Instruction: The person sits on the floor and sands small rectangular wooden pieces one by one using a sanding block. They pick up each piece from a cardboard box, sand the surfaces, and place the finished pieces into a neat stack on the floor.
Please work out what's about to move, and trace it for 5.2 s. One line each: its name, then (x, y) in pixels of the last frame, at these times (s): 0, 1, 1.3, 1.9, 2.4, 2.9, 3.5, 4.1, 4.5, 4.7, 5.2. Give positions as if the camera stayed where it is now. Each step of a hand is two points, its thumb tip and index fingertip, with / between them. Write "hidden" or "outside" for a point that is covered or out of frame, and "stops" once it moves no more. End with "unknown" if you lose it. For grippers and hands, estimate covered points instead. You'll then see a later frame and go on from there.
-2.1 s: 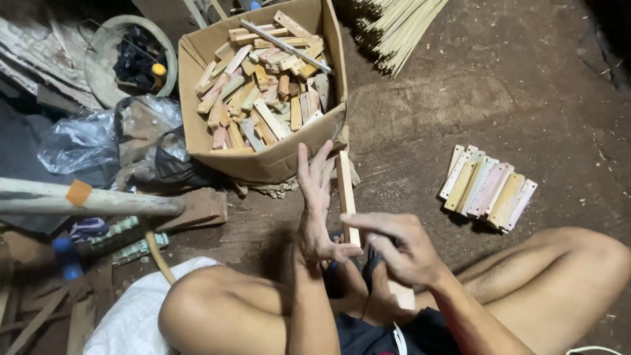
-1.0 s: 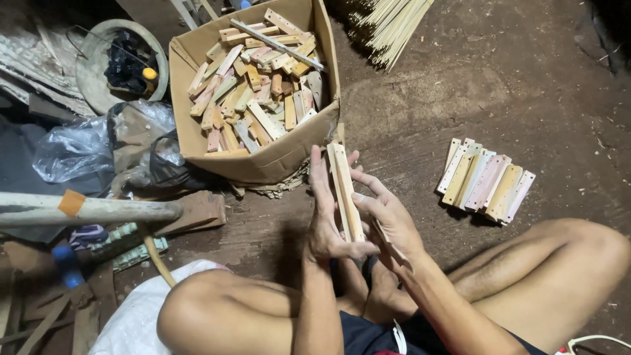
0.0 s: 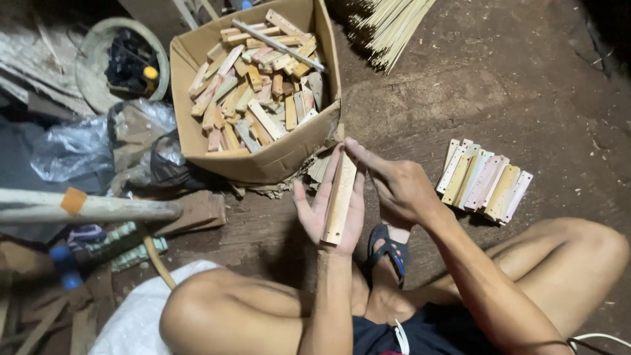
pale pinkish wooden piece with holes: (340, 195) (447, 163) (484, 173) (501, 179) (503, 184) stops
small sheet of sandpaper: (397, 229) (449, 220) (473, 214) (476, 216) (423, 181) (327, 120) (292, 96) (290, 88) (325, 134) (353, 166) (369, 184)
cream wooden piece with holes: (264, 119) (264, 119) (264, 119) (264, 119) (264, 119) (264, 119) (263, 105) (261, 87) (292, 110) (324, 140) (335, 162)
left hand: (294, 181)/(337, 148) (453, 177)/(450, 163) (484, 184)/(487, 172) (488, 189)/(488, 186) (409, 168)/(412, 156) (281, 118)/(281, 113) (272, 106)/(263, 105) (254, 65)/(238, 62) (284, 96)/(260, 70) (364, 205)/(286, 94) (383, 222)/(313, 122)
right hand: (377, 177)/(353, 144) (453, 179)/(459, 167) (496, 183)/(499, 180) (504, 190)/(513, 181) (427, 166)/(438, 152) (323, 105)/(317, 106) (284, 93)/(289, 93) (286, 79)/(293, 72) (308, 134)/(310, 117) (342, 162)/(339, 152) (353, 188)/(354, 172)

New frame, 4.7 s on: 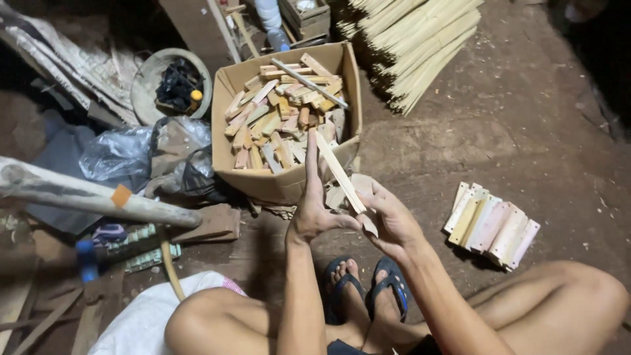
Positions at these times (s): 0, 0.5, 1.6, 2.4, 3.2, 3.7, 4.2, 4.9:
small sheet of sandpaper: (363, 197) (376, 215) (356, 207) (353, 207) (332, 219) (344, 190) (341, 199) (343, 187)
cream wooden piece with holes: (339, 172) (348, 192) (348, 212) (364, 212) (354, 201) (345, 215) (340, 221) (344, 216)
left hand: (370, 231)/(312, 130) (386, 251)/(332, 155) (323, 235)/(339, 170) (345, 218)/(344, 180) (325, 234)/(334, 213) (312, 236)/(332, 186) (322, 238)/(336, 169) (323, 240)/(337, 170)
right hand: (353, 192)/(351, 184) (362, 216)/(363, 202) (366, 227)/(352, 193) (361, 223)/(351, 194) (350, 216)/(334, 189) (355, 201)/(340, 175) (346, 213)/(334, 184) (359, 204)/(343, 178)

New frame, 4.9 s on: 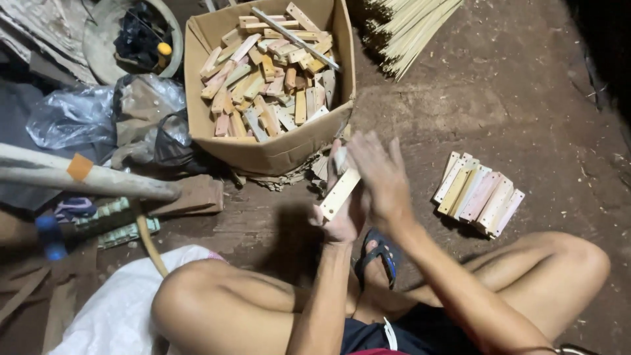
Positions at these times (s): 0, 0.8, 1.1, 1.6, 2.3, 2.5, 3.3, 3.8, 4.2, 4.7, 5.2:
small sheet of sandpaper: (342, 159) (361, 171) (366, 170) (353, 183) (391, 178) (379, 190) (365, 180) (365, 179) (345, 182) (349, 158) (355, 148)
cream wooden piece with holes: (342, 190) (349, 197) (352, 197) (343, 177) (348, 178) (352, 180) (340, 179) (342, 187) (349, 173) (341, 181) (339, 184)
left hand: (322, 217)/(334, 140) (319, 224)/(335, 138) (318, 221)/(335, 140) (315, 210)/(334, 151) (335, 167)/(337, 145) (347, 217)/(339, 147) (311, 205)/(331, 149) (327, 165)/(340, 141) (329, 202)/(335, 142) (316, 212)/(332, 140) (307, 210)/(328, 145)
right hand: (359, 178)/(342, 149) (368, 174)/(350, 169) (373, 176)/(353, 160) (353, 201)/(346, 172) (384, 181)/(372, 169) (368, 189)/(375, 177) (362, 181)/(363, 180) (363, 181)/(361, 178) (350, 207)/(349, 182) (359, 191)/(348, 169) (360, 184)/(348, 163)

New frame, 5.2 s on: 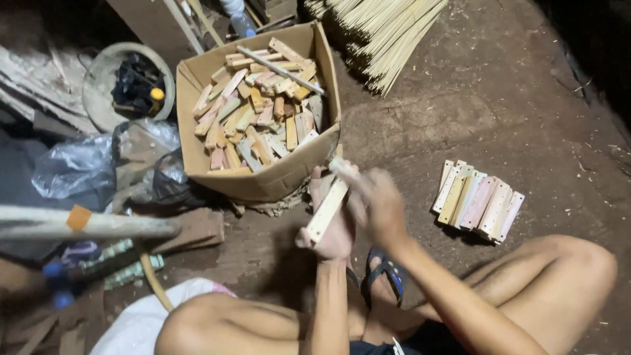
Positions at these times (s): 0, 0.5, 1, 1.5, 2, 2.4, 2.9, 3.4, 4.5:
small sheet of sandpaper: (341, 169) (309, 223) (344, 162) (316, 200) (321, 190) (319, 197) (301, 225) (363, 206) (363, 245)
cream wooden piece with holes: (328, 205) (321, 195) (325, 203) (322, 196) (322, 198) (333, 201) (333, 198) (331, 196) (341, 208)
left hand: (299, 234)/(316, 168) (287, 222)/(307, 160) (296, 229)/(313, 162) (289, 235)/(308, 160) (292, 229)/(310, 163) (304, 237)/(311, 191) (310, 226)/(317, 157) (310, 237)/(306, 163) (329, 190)/(357, 191)
right hand: (349, 203)/(336, 183) (329, 236)/(312, 217) (350, 196)/(338, 178) (329, 222)/(311, 201) (339, 210)/(324, 191) (334, 208)/(331, 202) (326, 224)/(311, 215) (362, 195)/(349, 200) (354, 226)/(337, 212)

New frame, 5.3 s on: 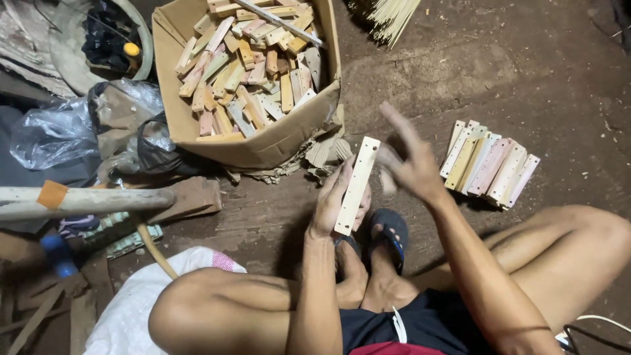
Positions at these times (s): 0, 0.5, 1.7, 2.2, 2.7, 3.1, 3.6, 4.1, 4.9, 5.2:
small sheet of sandpaper: (388, 180) (402, 187) (487, 187) (492, 188) (339, 139) (269, 112) (268, 116) (290, 109) (371, 213) (366, 160)
cream wooden piece with holes: (357, 185) (371, 181) (513, 160) (520, 168) stops
orange-tan wooden piece with holes: (251, 106) (251, 106) (251, 106) (251, 106) (251, 106) (252, 99) (253, 89) (253, 75) (336, 167) (348, 184)
left hand: (347, 168)/(368, 158) (359, 160)/(376, 150) (487, 191)/(498, 178) (466, 175)/(473, 161) (302, 110)/(301, 96) (244, 96)/(245, 86) (233, 99)/(242, 90) (224, 66)/(228, 54) (344, 221)/(309, 122) (354, 243)/(322, 136)
right hand: (371, 163)/(381, 112) (392, 153)/(394, 120) (508, 175)/(511, 171) (508, 175)/(514, 170) (330, 105)/(329, 94) (264, 105)/(265, 101) (260, 113)/(272, 110) (266, 90)/(264, 85) (349, 180)/(343, 179) (390, 127)/(385, 136)

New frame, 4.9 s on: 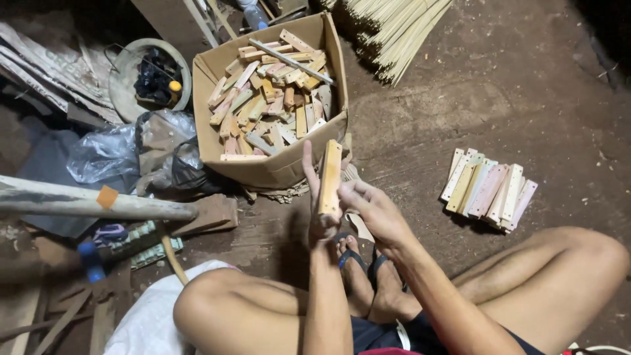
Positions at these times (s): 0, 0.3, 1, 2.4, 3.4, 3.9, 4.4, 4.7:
small sheet of sandpaper: (359, 219) (355, 174) (336, 169) (336, 191) (359, 161) (345, 169) (326, 211) (325, 211)
orange-tan wooden piece with holes: (329, 179) (339, 193) (331, 201) (344, 193) (343, 197) (338, 192) (339, 188) (343, 190)
left hand: (334, 223)/(308, 143) (341, 241)/(319, 155) (311, 224)/(321, 159) (324, 223)/(335, 159) (348, 214)/(335, 159) (315, 235)/(329, 158) (321, 234)/(331, 156) (316, 229)/(334, 163)
right hand: (340, 189)/(336, 190) (375, 147)/(372, 155) (355, 198)/(337, 181) (351, 208)/(340, 188) (379, 184)/(361, 157) (360, 204)/(346, 181) (351, 219)/(357, 181) (350, 229)/(348, 201)

